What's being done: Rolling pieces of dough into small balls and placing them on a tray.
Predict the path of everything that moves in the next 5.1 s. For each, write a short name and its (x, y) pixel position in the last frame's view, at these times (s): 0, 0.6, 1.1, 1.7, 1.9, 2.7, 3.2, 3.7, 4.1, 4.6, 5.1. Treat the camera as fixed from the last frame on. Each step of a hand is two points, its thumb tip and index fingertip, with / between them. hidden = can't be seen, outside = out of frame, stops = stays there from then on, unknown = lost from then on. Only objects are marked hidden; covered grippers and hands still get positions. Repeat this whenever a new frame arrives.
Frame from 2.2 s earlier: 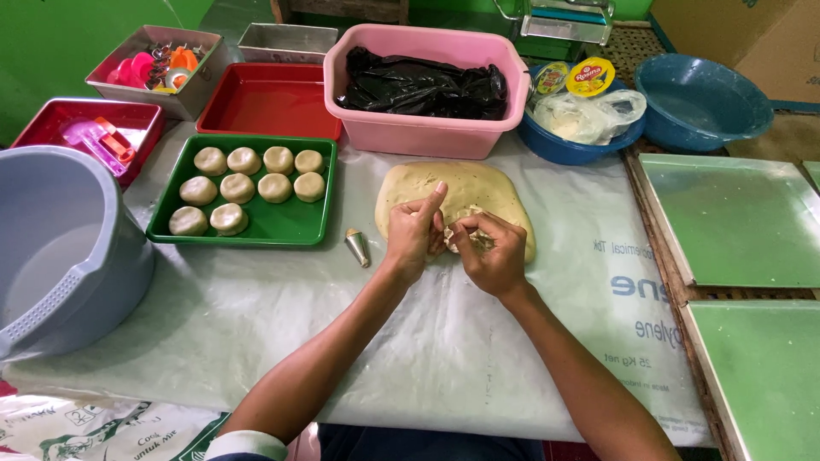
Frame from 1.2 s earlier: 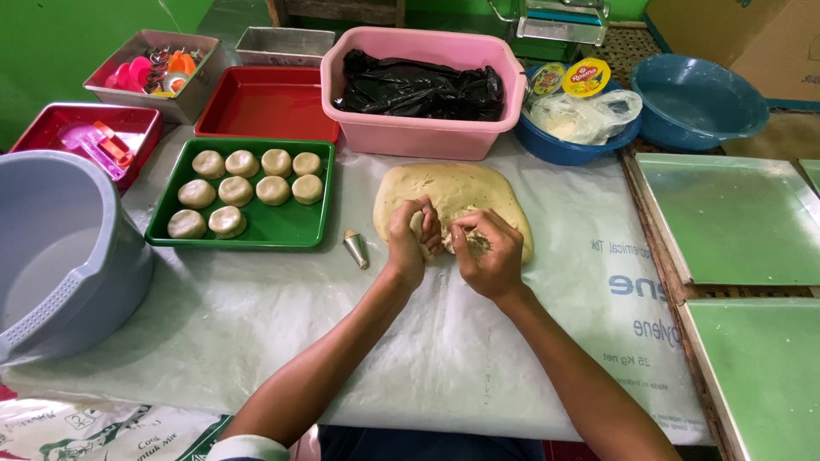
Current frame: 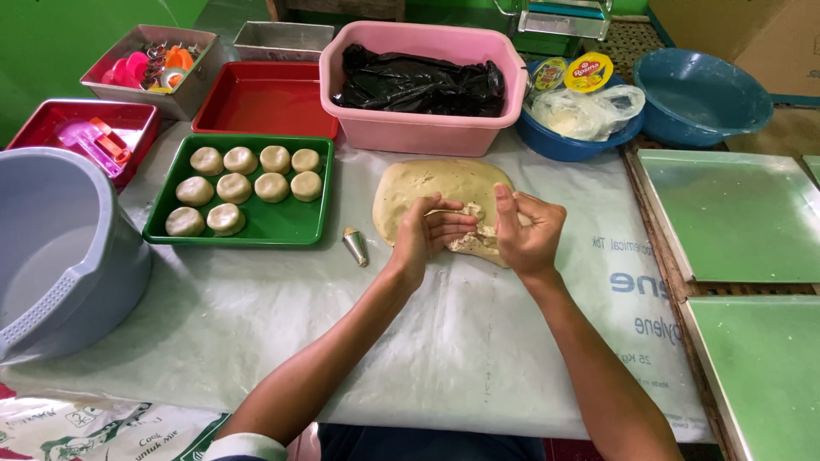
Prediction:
small piece of dough: (524, 222) (497, 239) (475, 252) (459, 264) (482, 257) (441, 227) (447, 220) (418, 198) (416, 209) (436, 227) (458, 246)
left hand: (435, 195)/(461, 204) (381, 179)/(426, 164) (456, 239)/(469, 199) (430, 213)/(445, 186) (467, 235)/(475, 204) (461, 197)/(455, 187) (484, 232)/(475, 195) (450, 193)/(445, 175) (419, 171)/(425, 209) (416, 173)/(422, 212) (467, 203)/(473, 215)
right hand: (499, 184)/(498, 234) (390, 288)/(405, 218) (495, 198)/(492, 159) (464, 222)/(462, 184) (509, 204)/(497, 170) (429, 256)/(438, 209) (448, 232)/(448, 208) (460, 229)/(467, 176) (484, 202)/(485, 177) (464, 267)/(467, 266) (458, 261)/(471, 232)

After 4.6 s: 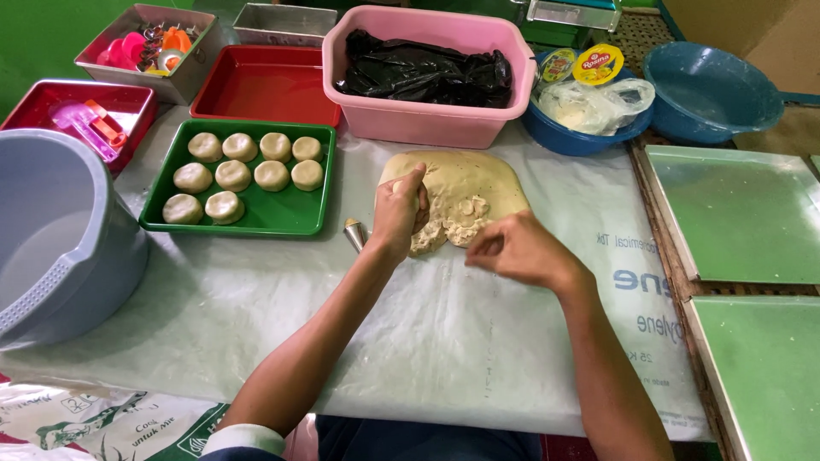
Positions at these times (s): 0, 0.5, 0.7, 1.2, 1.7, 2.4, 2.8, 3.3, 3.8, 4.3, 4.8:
small piece of dough: (439, 220) (461, 241) (463, 245) (463, 269) (457, 257) (454, 232) (430, 203) (434, 212) (447, 219) (503, 226) (511, 225)
left hand: (420, 165)/(425, 205) (472, 197)/(477, 209) (481, 196)/(484, 211) (450, 178)/(462, 202) (436, 167)/(454, 191) (445, 175)/(454, 195) (462, 198)/(467, 187) (430, 167)/(440, 223) (449, 177)/(462, 226) (440, 179)/(502, 207) (436, 181)/(481, 192)
right hand: (467, 262)/(470, 261) (461, 256)/(474, 226) (465, 263)/(467, 231) (468, 286)/(467, 266) (460, 270)/(462, 250) (448, 245)/(457, 220) (456, 217)/(464, 205) (477, 207)/(469, 212) (475, 208)/(483, 184) (482, 199)/(477, 201) (528, 178)/(510, 235)

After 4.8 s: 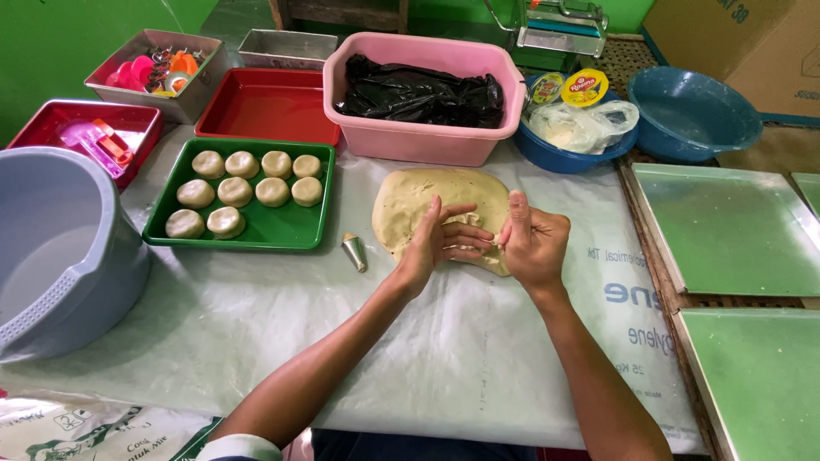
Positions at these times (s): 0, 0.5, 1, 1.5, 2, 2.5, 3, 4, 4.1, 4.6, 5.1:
small piece of dough: (502, 237) (448, 238) (442, 245) (436, 239) (436, 239) hidden hidden (464, 258) (478, 257) (481, 253) (485, 249)
left hand: (430, 195)/(474, 205) (434, 205)/(469, 207) (461, 210)/(475, 212) (447, 205)/(459, 220) (432, 196)/(449, 240) (420, 202)/(470, 215) (416, 186)/(464, 180) (420, 208)/(449, 180) (432, 220)/(458, 191) (442, 201)/(463, 179) (500, 242)/(516, 225)
right hand: (517, 192)/(501, 247) (452, 234)/(451, 203) (447, 236)/(467, 186) (445, 233)/(450, 200) (437, 243)/(439, 215) (429, 243)/(435, 210) (450, 238)/(442, 230) (467, 209)/(479, 172) (501, 199)/(495, 166) (439, 234)/(445, 197) (532, 195)/(508, 182)

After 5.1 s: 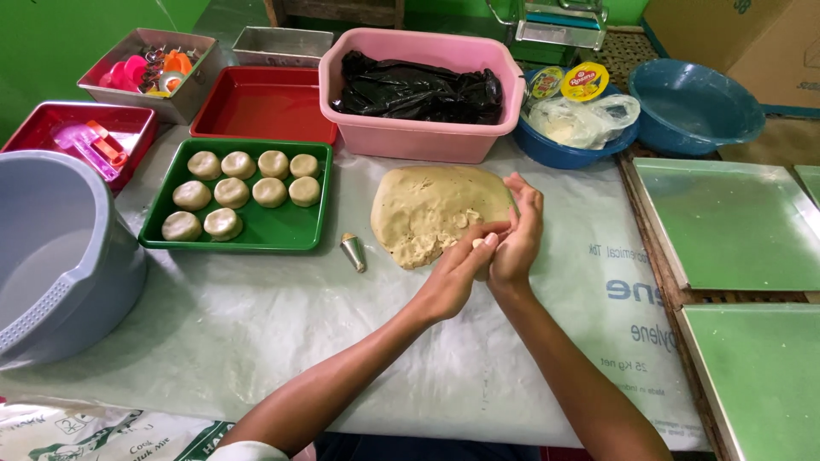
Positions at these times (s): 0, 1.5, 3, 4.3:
small piece of dough: (480, 247) (454, 235) (425, 230) (483, 236)
left hand: (495, 240)/(512, 222) (456, 206)/(456, 206) (428, 197)/(438, 242) (417, 185)/(456, 183)
right hand: (527, 192)/(503, 180) (450, 247)/(446, 217) (463, 216)/(453, 203) (454, 211)/(451, 239)

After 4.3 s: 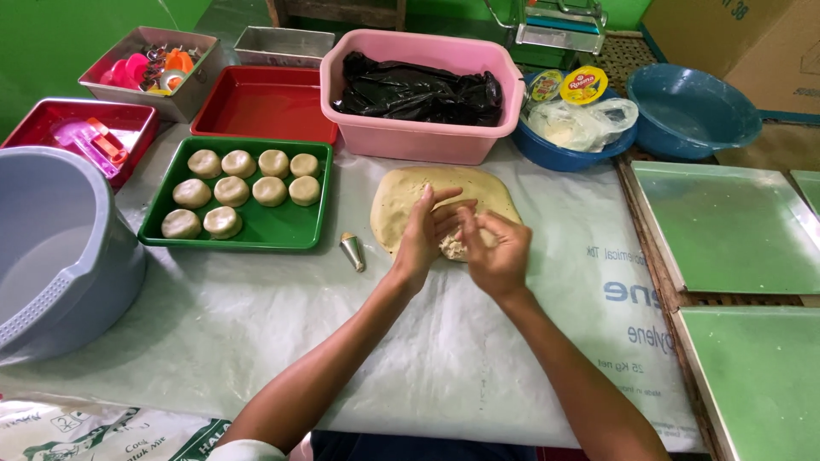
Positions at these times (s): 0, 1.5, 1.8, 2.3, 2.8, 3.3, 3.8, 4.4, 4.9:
small piece of dough: (488, 237) (479, 244) (478, 244) (477, 243) (475, 242) (432, 241) hidden hidden (477, 242)
left hand: (423, 185)/(461, 184) (473, 249)/(474, 185) (402, 203)/(397, 147) (482, 289)/(478, 177) (493, 247)/(457, 169) (406, 190)/(400, 142) (473, 270)/(463, 169) (485, 290)/(471, 184) (483, 232)/(455, 174)
right hand: (460, 211)/(456, 240) (506, 204)/(498, 161) (436, 232)/(425, 204) (513, 208)/(490, 167) (533, 217)/(494, 163) (451, 243)/(426, 217) (480, 214)/(445, 203) (504, 214)/(475, 184) (521, 207)/(484, 163)

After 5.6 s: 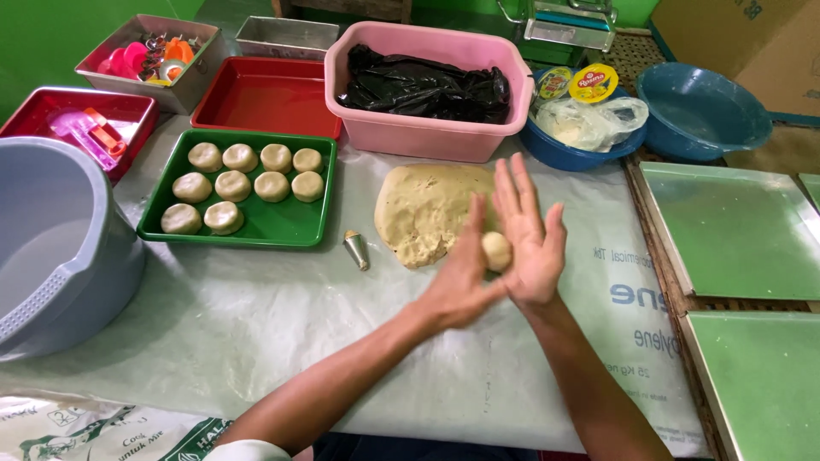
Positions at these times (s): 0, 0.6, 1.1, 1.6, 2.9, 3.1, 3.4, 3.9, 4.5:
small piece of dough: (496, 251) (459, 234) (486, 243) (513, 252) (483, 232) (478, 231) (474, 236) (486, 234) (475, 240)
left hand: (523, 286)/(481, 195) (473, 225)/(437, 157) (452, 216)/(429, 147) (528, 276)/(518, 215) (494, 246)/(468, 188) (490, 241)/(467, 177) (483, 227)/(465, 181) (496, 253)/(473, 186) (487, 236)/(470, 185)
right hand: (566, 203)/(517, 150) (493, 226)/(464, 179) (472, 227)/(429, 212) (605, 195)/(544, 165) (462, 241)/(465, 220) (457, 247)/(458, 204) (451, 247)/(452, 207) (468, 240)/(465, 222) (453, 250)/(453, 216)

